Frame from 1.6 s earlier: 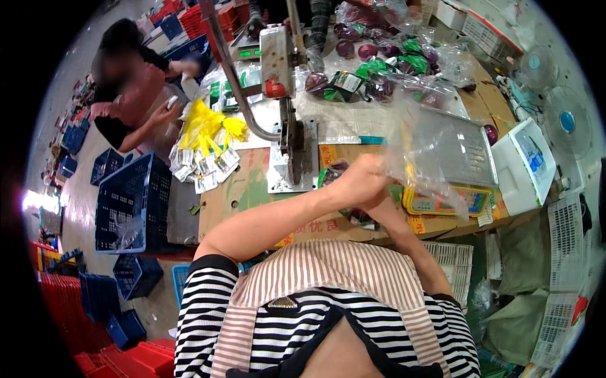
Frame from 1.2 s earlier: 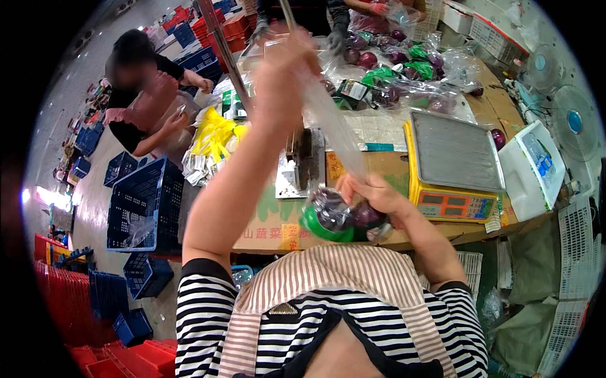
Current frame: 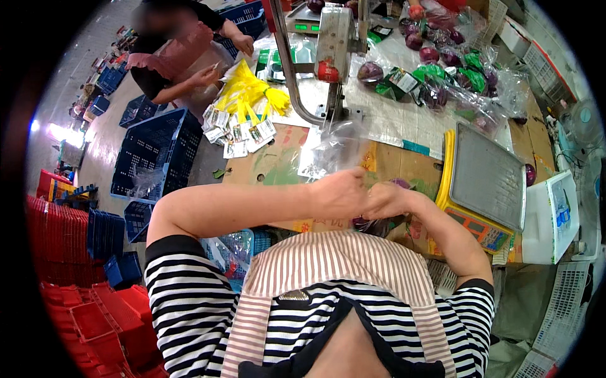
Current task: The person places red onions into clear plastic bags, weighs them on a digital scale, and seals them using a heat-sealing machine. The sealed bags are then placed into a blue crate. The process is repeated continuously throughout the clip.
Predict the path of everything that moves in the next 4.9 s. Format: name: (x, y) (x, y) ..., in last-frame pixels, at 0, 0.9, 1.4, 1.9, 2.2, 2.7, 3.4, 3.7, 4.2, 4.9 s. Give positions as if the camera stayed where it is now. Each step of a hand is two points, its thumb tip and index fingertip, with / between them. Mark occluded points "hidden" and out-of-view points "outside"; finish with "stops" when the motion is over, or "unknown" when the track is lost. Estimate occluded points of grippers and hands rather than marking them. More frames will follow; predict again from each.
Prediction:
clear bag of red onions with green label: (381, 214) (370, 178) (361, 135) (369, 155) (361, 151) (362, 149) (252, 217) (148, 143) hidden hidden
clear bag of red onions with green label: (388, 79) (388, 79) (388, 79) (388, 79) (388, 79) (388, 79) (388, 79) (388, 79) (400, 98) (401, 116)
metal sealer lever with black knob: (364, 19) (364, 19) (364, 19) outside (364, 131) (359, 137) (362, 20) stops
left hand: (360, 207)/(385, 198) (347, 166)/(347, 172) (323, 152)/(321, 150) (331, 155)/(329, 153) (327, 156)/(325, 154) (326, 160)/(323, 158) (233, 161)/(237, 165) (117, 154)/(121, 154) (158, 167)/(155, 163) (338, 154)/(340, 129)
right hand: (370, 222)/(367, 215) (363, 165)/(366, 162) (341, 149)/(344, 136) outside (353, 176)/(350, 178) (342, 168)/(337, 173) (271, 179)/(270, 172) (399, 97)/(399, 96) (382, 66)/(397, 61) (434, 95)/(434, 93)

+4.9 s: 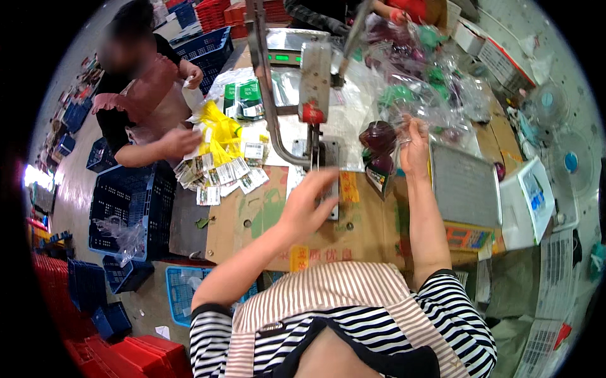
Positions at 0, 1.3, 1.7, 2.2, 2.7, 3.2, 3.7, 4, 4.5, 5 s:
clear bag of red onions with green label: (381, 146) (398, 229) (407, 237) (400, 229) (381, 231) (363, 256) (373, 242) (361, 247) (353, 243) (340, 178)
left hand: (330, 197)/(329, 173) (408, 173)/(400, 167) (434, 174)/(421, 171) (394, 231)/(398, 166) (419, 213)/(417, 210) (223, 93)/(220, 94) (343, 256)/(347, 240) (379, 232)/(377, 198) (332, 247)/(333, 236) (303, 183)/(301, 188)
right hand: (410, 121)/(410, 120) (465, 194)/(458, 189) (479, 190)/(477, 179) (448, 173)/(433, 185) (375, 233)/(372, 203) (361, 237)/(361, 245) (339, 257)/(344, 244) (343, 246)/(340, 240) (349, 239)/(351, 232) (325, 180)/(325, 172)

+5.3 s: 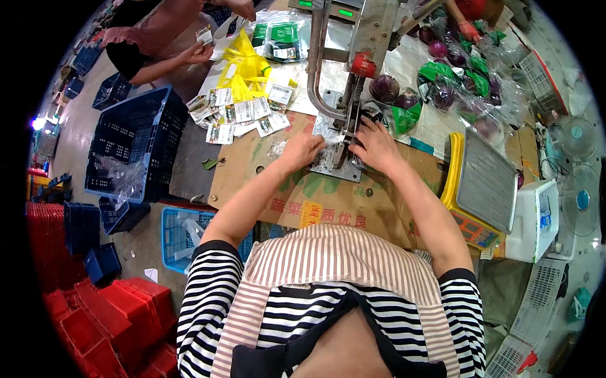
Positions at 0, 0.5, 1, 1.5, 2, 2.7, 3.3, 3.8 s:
clear bag of red onions with green label: (369, 134) (380, 152) (381, 160) (370, 147) (320, 223) (124, 150) hidden hidden
clear bag of red onions with green label: (396, 98) (396, 98) (396, 98) (396, 98) (396, 98) (396, 98) (391, 110) (421, 158)
metal sealer lever with black knob: (421, 13) (459, 16) (390, 143) (419, 81) (447, 4) stops
left hand: (325, 144)/(319, 144) (336, 149)/(329, 149) (334, 155)/(328, 155) (330, 145)/(321, 148) (328, 182)/(325, 182) (124, 148)/(123, 155) (202, 178)/(205, 169) (406, 168)/(400, 137)
right hand: (355, 147)/(356, 134) (503, 0)/(517, 11) (364, 180)/(359, 186) (499, 140)/(457, 131) (328, 185)/(330, 177) (405, 129)/(413, 118) (382, 79)/(385, 79) (433, 162)/(439, 159)

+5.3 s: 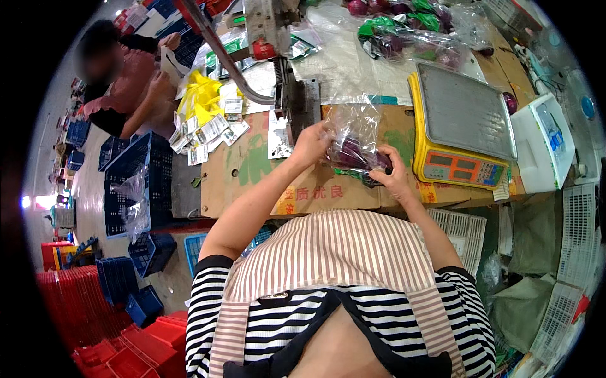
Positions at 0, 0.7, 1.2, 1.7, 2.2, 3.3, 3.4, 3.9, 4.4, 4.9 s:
clear bag of red onions with green label: (356, 154) (370, 145) (353, 136) (351, 142) (356, 148) (360, 149) (361, 151) (367, 139) (355, 147) (363, 156)
left hand: (333, 128)/(335, 125) (321, 67)/(328, 66) (337, 98)/(341, 90) (341, 119)/(343, 120) (340, 129)/(343, 124) (361, 108)/(365, 103) (353, 102)/(354, 98) (332, 31)/(330, 31) (321, 65)/(322, 68) (356, 151)/(353, 132)
right hand: (375, 169)/(380, 150) (425, 84)/(412, 81) (431, 84)/(421, 80) (368, 141)/(373, 125) (369, 165)/(379, 132) (375, 104)/(374, 78) (372, 91)/(367, 74) (420, 50)/(416, 56) (359, 140)/(361, 112) (328, 147)/(326, 116)

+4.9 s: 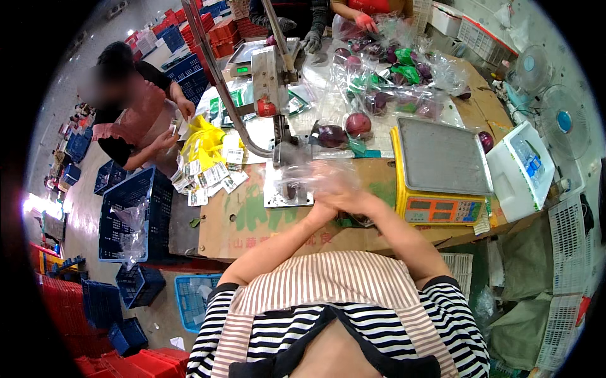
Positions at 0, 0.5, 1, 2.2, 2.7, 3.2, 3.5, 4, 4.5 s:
clear bag of red onions with green label: (348, 206) (317, 232) (328, 239) (328, 207) (319, 176) (322, 175) (318, 175) (324, 178) (307, 190)
metal sealer lever with black knob: (276, 33) (276, 33) (276, 33) (276, 33) (276, 33) (275, 59) (314, 99) (317, 166) hidden
left hand: (343, 202)/(340, 185) (318, 134)/(318, 130) (312, 231)/(323, 208) (317, 197)/(318, 210) (280, 176)/(279, 183) (283, 179)/(283, 184) (284, 180)/(282, 187) (287, 184)/(284, 190) (315, 185)/(314, 187)
right hand: (317, 199)/(316, 171) (323, 210)/(320, 217) (314, 236)/(311, 223) (336, 210)/(324, 211) (320, 175)/(326, 166) (251, 18)/(271, 22) (295, 137)/(321, 128) (308, 200)/(308, 203) (318, 196)/(320, 173)

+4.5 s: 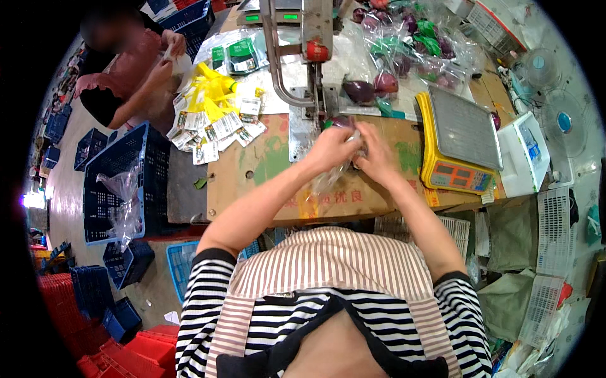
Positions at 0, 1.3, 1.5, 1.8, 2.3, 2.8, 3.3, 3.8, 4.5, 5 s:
clear bag of red onions with green label: (347, 144) (103, 176) (136, 195) hidden hidden hidden hidden hidden hidden hidden
clear bag of red onions with green label: (372, 89) (372, 89) (372, 89) (372, 89) (372, 89) (384, 112) (406, 138) (420, 176) (417, 163) (375, 160)
left hand: (358, 140)/(353, 141) (75, 164)/(82, 168) (109, 186)/(107, 188) (129, 207)/(125, 201) (192, 177)/(193, 166) (373, 120)/(353, 87) (410, 122)/(416, 102) (422, 135)/(413, 107) (439, 153)/(434, 100) (404, 122)/(403, 128)
right hand: (356, 151)/(361, 128) (295, 122)/(288, 125) (402, 97)/(394, 98) (407, 83)/(413, 85) (380, 57)/(400, 50) (411, 109)/(414, 107) (430, 123)/(434, 117) (467, 130)/(474, 134) (459, 91)/(451, 86) (469, 125)/(451, 103)

